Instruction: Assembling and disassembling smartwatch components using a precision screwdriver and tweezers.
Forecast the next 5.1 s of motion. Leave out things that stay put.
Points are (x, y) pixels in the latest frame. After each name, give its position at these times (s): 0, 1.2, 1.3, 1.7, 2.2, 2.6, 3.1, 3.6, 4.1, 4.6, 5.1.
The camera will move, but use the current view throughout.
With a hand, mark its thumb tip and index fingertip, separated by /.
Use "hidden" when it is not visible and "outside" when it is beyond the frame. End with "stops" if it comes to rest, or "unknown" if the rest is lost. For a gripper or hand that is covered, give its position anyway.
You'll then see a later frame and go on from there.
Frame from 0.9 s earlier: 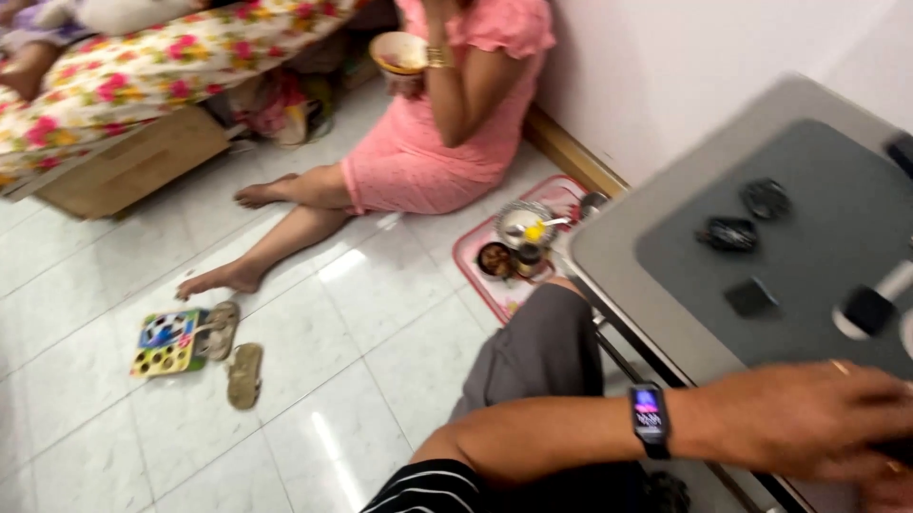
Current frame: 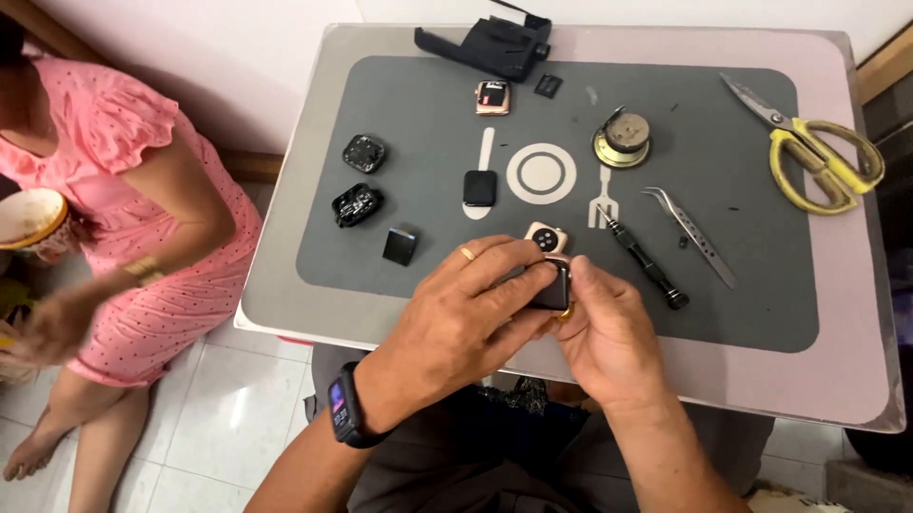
smartwatch body with black screen: (551, 286) (529, 294) stops
left hand: (551, 313)/(548, 270) (520, 310)/(528, 267) (517, 305)/(525, 269) (512, 278)/(524, 264) (510, 278)/(531, 277) (513, 296)/(525, 252) (516, 297)/(539, 270) (517, 295)/(534, 264) (512, 287)/(531, 258) (518, 305)/(533, 271) (514, 289)/(530, 283)
right hand: (577, 263)/(542, 270) (540, 314)/(542, 265) (540, 314)/(543, 263) (531, 309)/(542, 258) (536, 309)/(545, 254) (531, 313)/(540, 259) (546, 313)/(546, 269) (562, 301)/(550, 273) (554, 298)/(547, 264) (538, 314)/(545, 268) (531, 320)/(547, 260)

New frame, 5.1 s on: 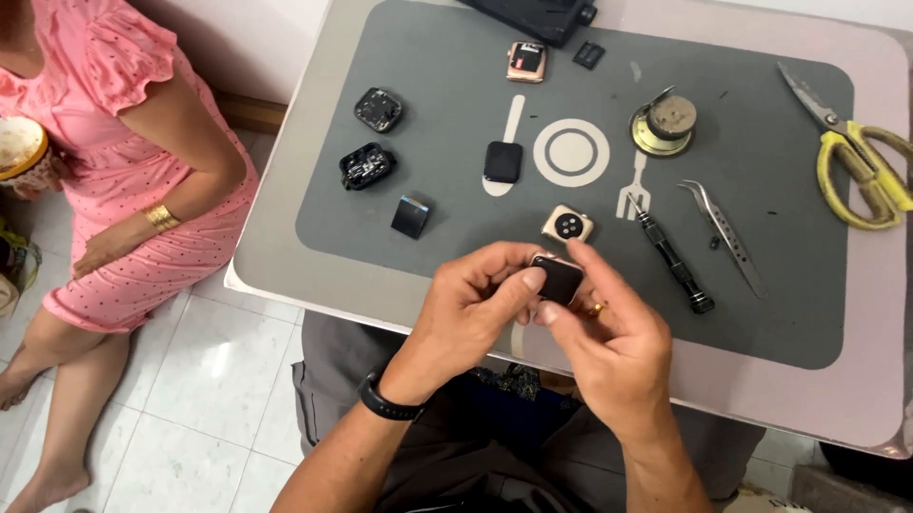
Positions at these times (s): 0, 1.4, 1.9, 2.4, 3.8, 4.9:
smartwatch body with black screen: (555, 279) (558, 279) (562, 282) (546, 273) (532, 256) (506, 263)
left hand: (537, 275)/(553, 270) (548, 291)/(559, 267) (546, 280)/(562, 278) (533, 286)/(552, 244) (521, 268)/(525, 228) (491, 284)/(505, 237)
right hand: (547, 308)/(572, 246) (568, 301)/(573, 250) (565, 292)/(563, 252) (562, 283)/(563, 246) (540, 274)/(551, 249) (558, 337)/(563, 282)

